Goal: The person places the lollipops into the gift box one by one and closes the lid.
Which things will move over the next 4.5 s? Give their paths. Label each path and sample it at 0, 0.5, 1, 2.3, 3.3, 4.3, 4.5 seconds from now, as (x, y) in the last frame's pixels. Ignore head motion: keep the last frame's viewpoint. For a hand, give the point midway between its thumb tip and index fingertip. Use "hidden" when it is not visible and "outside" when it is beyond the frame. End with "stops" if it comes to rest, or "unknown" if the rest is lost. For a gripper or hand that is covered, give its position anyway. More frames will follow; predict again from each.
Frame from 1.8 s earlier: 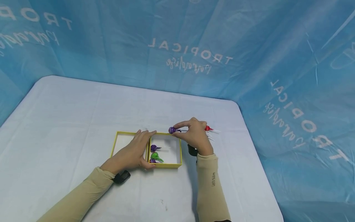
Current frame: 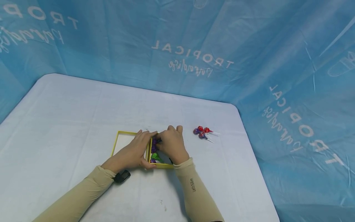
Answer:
right hand: (155, 143) (156, 144) (158, 143) (192, 133) (203, 133) (205, 135) (205, 136)

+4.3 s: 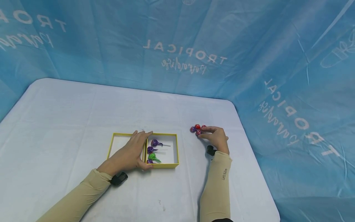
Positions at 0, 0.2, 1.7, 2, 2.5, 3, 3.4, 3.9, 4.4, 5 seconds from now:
purple lollipop: (199, 133) (199, 133) (191, 126) (183, 127) (169, 132) (156, 144) (152, 151) (153, 154) (155, 155) (158, 158)
right hand: (201, 133) (201, 134) (193, 127) (184, 129) (171, 133) (159, 146) (155, 153) (155, 157) (158, 157) (159, 158)

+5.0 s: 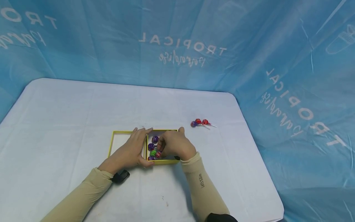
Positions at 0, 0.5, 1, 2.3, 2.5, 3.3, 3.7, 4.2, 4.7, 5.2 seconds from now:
purple lollipop: (194, 124) (194, 124) (194, 124) (193, 124) (193, 124) (193, 124) (193, 125) (192, 125) (185, 121) (179, 123)
right hand: (160, 155) (160, 154) (165, 133) (195, 121) (196, 122) (194, 124) (193, 126) (193, 126) (186, 122) (180, 124)

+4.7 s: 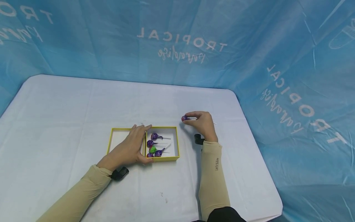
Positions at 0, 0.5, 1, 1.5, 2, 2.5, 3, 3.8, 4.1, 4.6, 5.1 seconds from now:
purple lollipop: (184, 118) (178, 120) (165, 127) (159, 132) (157, 135) (156, 136) (156, 138) (157, 139) stops
right hand: (185, 120) (179, 121) (165, 128) (159, 133) (158, 135) (156, 137) (156, 139) (157, 139) (157, 137) (171, 129) (182, 121)

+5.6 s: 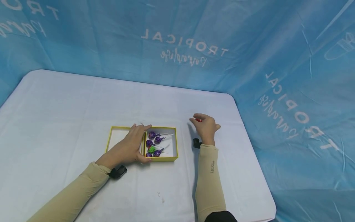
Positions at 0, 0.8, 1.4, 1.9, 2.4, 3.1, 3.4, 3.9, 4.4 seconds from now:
red lollipop: (199, 120) (198, 119) (195, 120) (195, 120) (188, 117) (177, 119) (170, 124) (159, 131) (156, 136)
right hand: (193, 117) (200, 118) (197, 120) (196, 120) (190, 118) (179, 119) (172, 123) (159, 131) (157, 136)

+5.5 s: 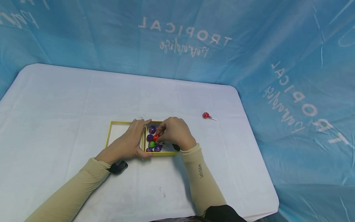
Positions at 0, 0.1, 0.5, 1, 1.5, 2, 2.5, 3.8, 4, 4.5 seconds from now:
right hand: (157, 140) (158, 140) (159, 140) (159, 138) (163, 126) (168, 123) (180, 114) (206, 113) stops

